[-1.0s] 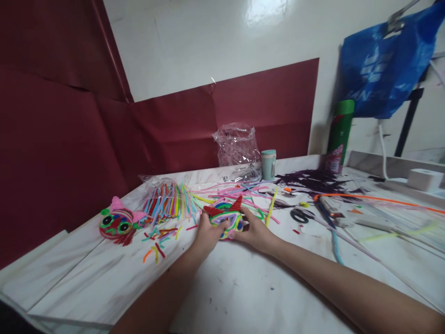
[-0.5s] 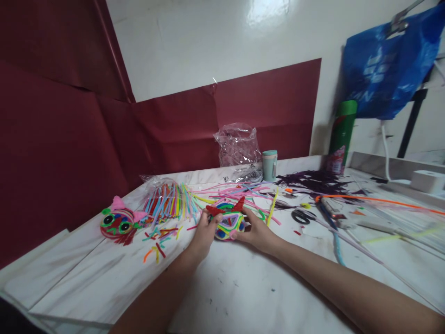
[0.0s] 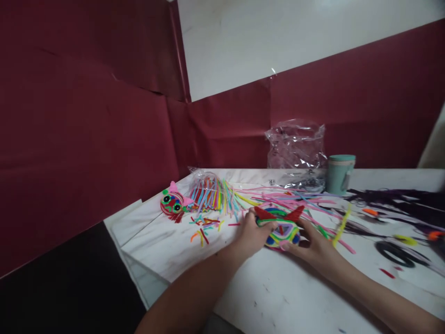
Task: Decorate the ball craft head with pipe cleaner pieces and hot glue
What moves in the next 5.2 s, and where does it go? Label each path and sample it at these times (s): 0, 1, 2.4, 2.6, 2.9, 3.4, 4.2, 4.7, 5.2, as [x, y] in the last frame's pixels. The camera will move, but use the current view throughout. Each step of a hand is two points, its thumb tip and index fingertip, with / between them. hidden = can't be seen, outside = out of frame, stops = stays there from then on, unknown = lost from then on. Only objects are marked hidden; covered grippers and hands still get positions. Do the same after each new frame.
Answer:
colorful ball craft head with red ears: [280, 229] [282, 232] [282, 233] [280, 233] [280, 227] [280, 220] [279, 219] [280, 222] [277, 225]
left hand: [278, 224]/[267, 212] [283, 230]/[269, 208] [284, 229]/[273, 214] [283, 228]/[275, 216] [275, 217]/[270, 210] [282, 230]/[270, 207] [283, 239]/[267, 206] [286, 240]/[273, 209] [269, 225]/[267, 204]

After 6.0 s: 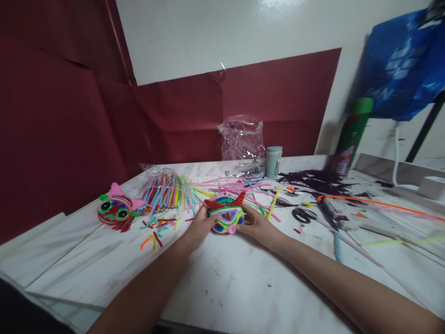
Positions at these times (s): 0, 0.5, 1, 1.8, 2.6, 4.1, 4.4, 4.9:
left hand: [222, 214]/[219, 198] [222, 215]/[219, 198] [222, 211]/[218, 195] [223, 211]/[224, 200] [224, 209]/[219, 197] [224, 211]/[220, 198] [225, 211]/[217, 197] [222, 205]/[219, 200]
right hand: [233, 226]/[231, 204] [234, 226]/[231, 204] [233, 225]/[230, 203] [231, 226]/[231, 199] [233, 225]/[231, 201] [233, 226]/[231, 204] [232, 228]/[231, 204] [235, 217]/[231, 205]

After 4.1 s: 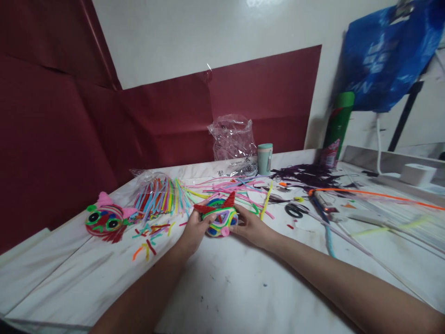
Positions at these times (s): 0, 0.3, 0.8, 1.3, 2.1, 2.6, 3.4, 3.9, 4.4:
left hand: [216, 213]/[213, 201] [217, 214]/[210, 199] [213, 208]/[211, 202] [221, 218]/[212, 203] [225, 227]/[210, 202] stops
right hand: [226, 228]/[224, 205] [225, 230]/[224, 206] [227, 219]/[224, 207] [227, 224]/[226, 204] stops

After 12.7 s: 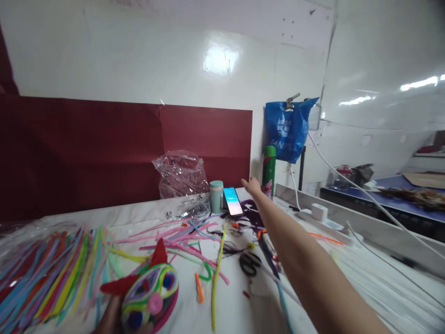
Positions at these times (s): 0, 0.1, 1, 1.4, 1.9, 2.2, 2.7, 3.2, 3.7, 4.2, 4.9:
colorful ball craft head with red ears: hidden [148, 298] [145, 306] [147, 304] [152, 305] [151, 308] [151, 328] [150, 333] outside [149, 329] [153, 327]
white hot glue gun: hidden hidden [282, 259] [307, 268] [308, 274] stops
right hand: [242, 180]/[246, 178] [245, 173]/[249, 171] [298, 264]/[297, 262] [332, 272]/[321, 267] [272, 252]/[261, 245] [165, 307]/[174, 270] [159, 329]/[169, 283] outside/[164, 291] outside/[161, 298] outside/[163, 296] [169, 333]/[164, 300]

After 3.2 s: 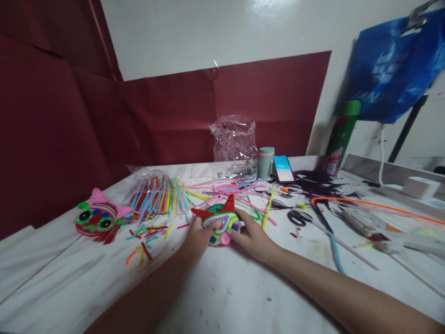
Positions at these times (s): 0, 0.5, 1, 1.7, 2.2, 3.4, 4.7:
left hand: [220, 220]/[213, 206] [221, 219]/[211, 205] [210, 213]/[211, 204] [216, 221]/[215, 206] [217, 219]/[216, 206] [217, 219]/[213, 207] [223, 226]/[213, 209]
right hand: [227, 231]/[227, 209] [227, 231]/[227, 211] [228, 227]/[227, 211] [235, 228]/[228, 212] [235, 227]/[229, 212] [234, 226]/[228, 211] [232, 227]/[227, 212]

